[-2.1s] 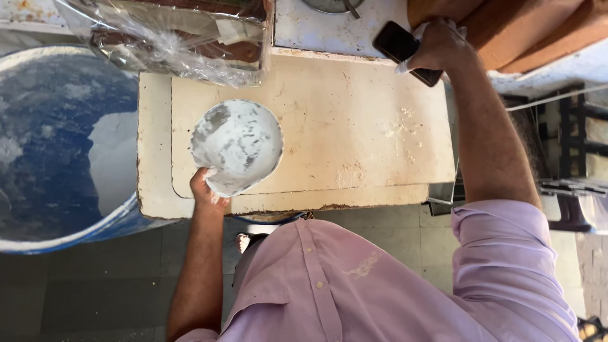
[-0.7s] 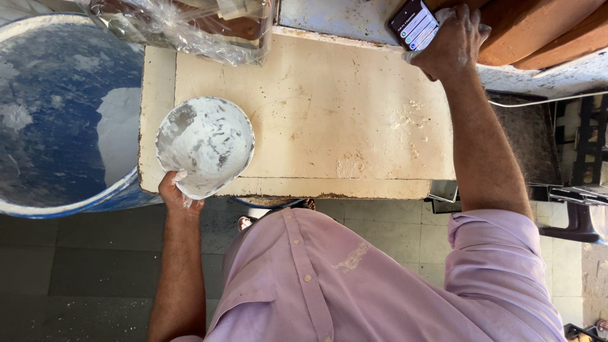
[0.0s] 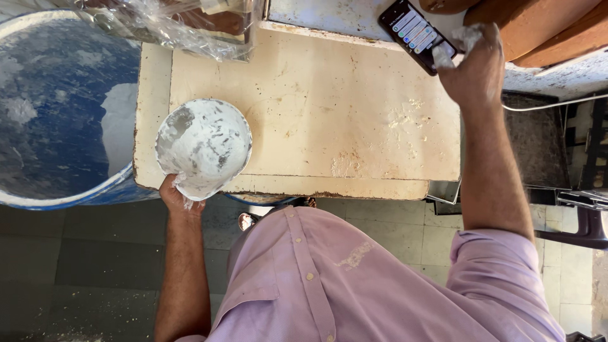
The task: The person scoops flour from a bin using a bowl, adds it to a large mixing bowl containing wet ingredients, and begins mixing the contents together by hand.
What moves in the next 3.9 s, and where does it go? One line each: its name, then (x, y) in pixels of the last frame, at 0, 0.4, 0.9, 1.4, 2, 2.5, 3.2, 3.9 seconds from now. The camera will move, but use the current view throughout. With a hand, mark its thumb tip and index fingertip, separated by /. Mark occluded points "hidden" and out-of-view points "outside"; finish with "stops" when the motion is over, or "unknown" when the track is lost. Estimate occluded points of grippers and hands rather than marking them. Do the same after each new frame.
flour-coated steel bowl: (203, 147) (213, 142) (202, 147) (192, 152) stops
left hand: (178, 174)/(184, 148) (186, 166)/(194, 142) (178, 176)/(183, 145) (167, 179)/(174, 151) stops
right hand: (442, 55)/(458, 39) (433, 67)/(453, 51) (430, 24)/outside (443, 52)/(459, 28) (433, 58)/(447, 33) (430, 59)/(433, 38) (428, 61)/(440, 19) (438, 72)/(434, 49)

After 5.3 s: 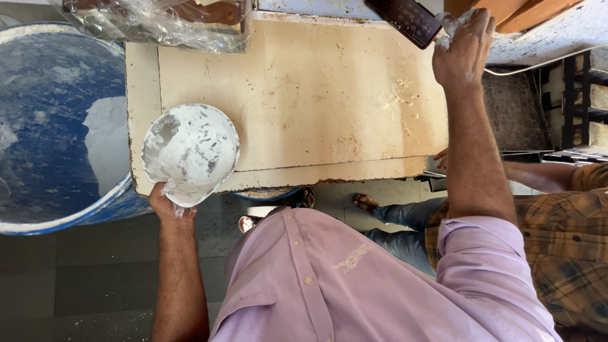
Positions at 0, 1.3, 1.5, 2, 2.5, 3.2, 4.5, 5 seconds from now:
flour-coated steel bowl: (191, 154) (197, 147) (195, 147) (191, 147) (171, 161) (324, 141) (191, 131) (196, 142)
left hand: (166, 180)/(172, 156) (175, 173)/(180, 149) (172, 175)/(178, 149) (167, 172)/(174, 148) (140, 191)/(160, 180) (329, 175)/(316, 158) (148, 227)/(141, 226) (106, 227)/(61, 217)
right hand: (446, 46)/(453, 26) (456, 52)/(462, 28) (458, 49)/(463, 35) (450, 52)/(443, 28) (355, 82)/(354, 65) (386, 72)/(375, 66) (226, 124)/(213, 127) (209, 138)/(214, 139)

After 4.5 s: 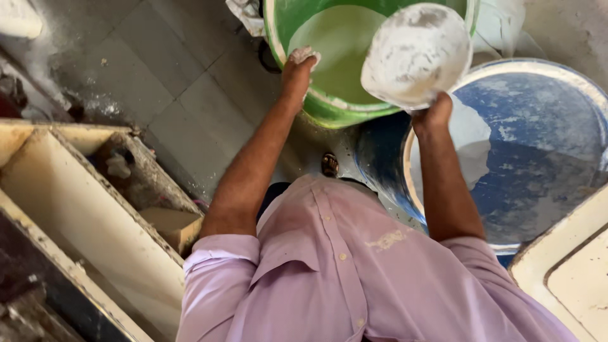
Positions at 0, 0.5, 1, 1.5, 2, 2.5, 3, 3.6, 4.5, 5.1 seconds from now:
flour-coated steel bowl: (417, 55) (392, 54) (393, 72) (356, 62) (318, 51) (363, 40) (376, 43) (361, 11) outside outside
left hand: (315, 55)/(311, 45) (297, 10)/outside (287, 10)/outside (284, 11)/outside (289, 7)/outside (294, 3)/outside (203, 50)/(186, 28) (174, 103)/(153, 92) (25, 3)/outside outside
right hand: (436, 89)/(426, 75) (402, 68)/(401, 70) (385, 74)/(388, 78) (340, 61)/(344, 61) (334, 68)/(336, 63) (372, 64)/(373, 56) (378, 74)/(381, 64) (370, 48)/(369, 35) outside outside

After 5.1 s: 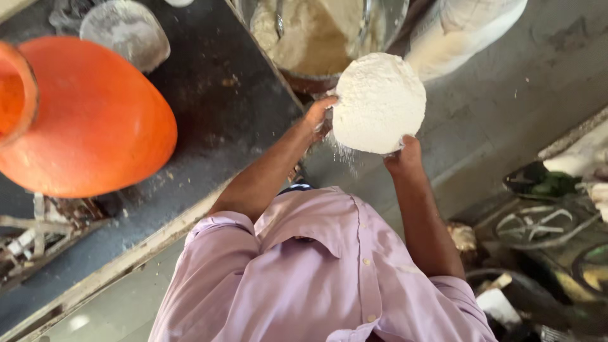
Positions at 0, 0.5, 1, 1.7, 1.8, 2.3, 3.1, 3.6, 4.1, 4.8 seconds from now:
flour-coated steel bowl: (379, 104) (332, 33) (297, 17) (384, 7) (405, 22) (441, 241) outside outside outside outside
left hand: (338, 98)/(349, 96) (292, 46)/(308, 53) outside/(265, 15) (290, 22)/(282, 38) (310, 29)/(303, 42) (436, 181)/(437, 210) outside outside outside outside
right hand: (402, 135)/(394, 120) (363, 55)/(368, 40) (327, 38)/(326, 29) (396, 37)/(405, 18) (409, 62)/(415, 45) (420, 274)/(425, 274) outside outside outside outside

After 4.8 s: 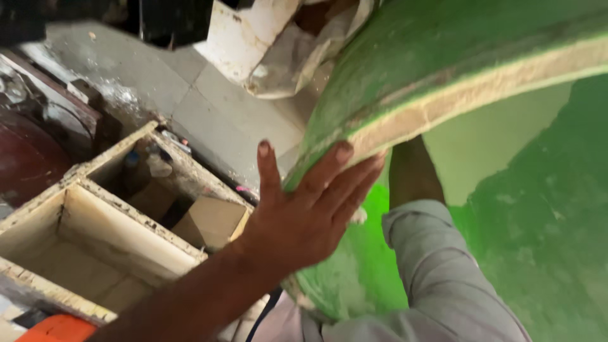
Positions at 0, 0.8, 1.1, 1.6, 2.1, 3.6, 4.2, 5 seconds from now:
flour-coated steel bowl: (489, 124) (476, 135) (508, 194) (506, 213) (484, 212) outside outside outside
left hand: (351, 201)/(367, 163) (358, 181)/(381, 147) (339, 229)/(348, 221) (270, 237)/(245, 226) (229, 244)/(185, 231) outside outside outside
right hand: (405, 85)/(410, 77) (487, 180)/(496, 149) (493, 237)/(517, 205) (503, 257)/(511, 224) (511, 271)/(508, 234) outside outside outside

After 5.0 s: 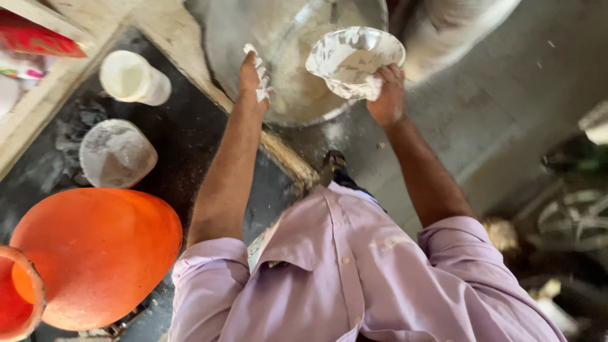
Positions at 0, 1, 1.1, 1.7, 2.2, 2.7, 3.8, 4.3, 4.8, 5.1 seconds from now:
flour-coated steel bowl: (354, 62) outside outside outside outside outside outside outside outside outside
left hand: (251, 52)/(259, 60) outside outside outside outside outside outside outside outside outside
right hand: (368, 85)/(372, 71) outside outside outside outside outside outside outside outside outside

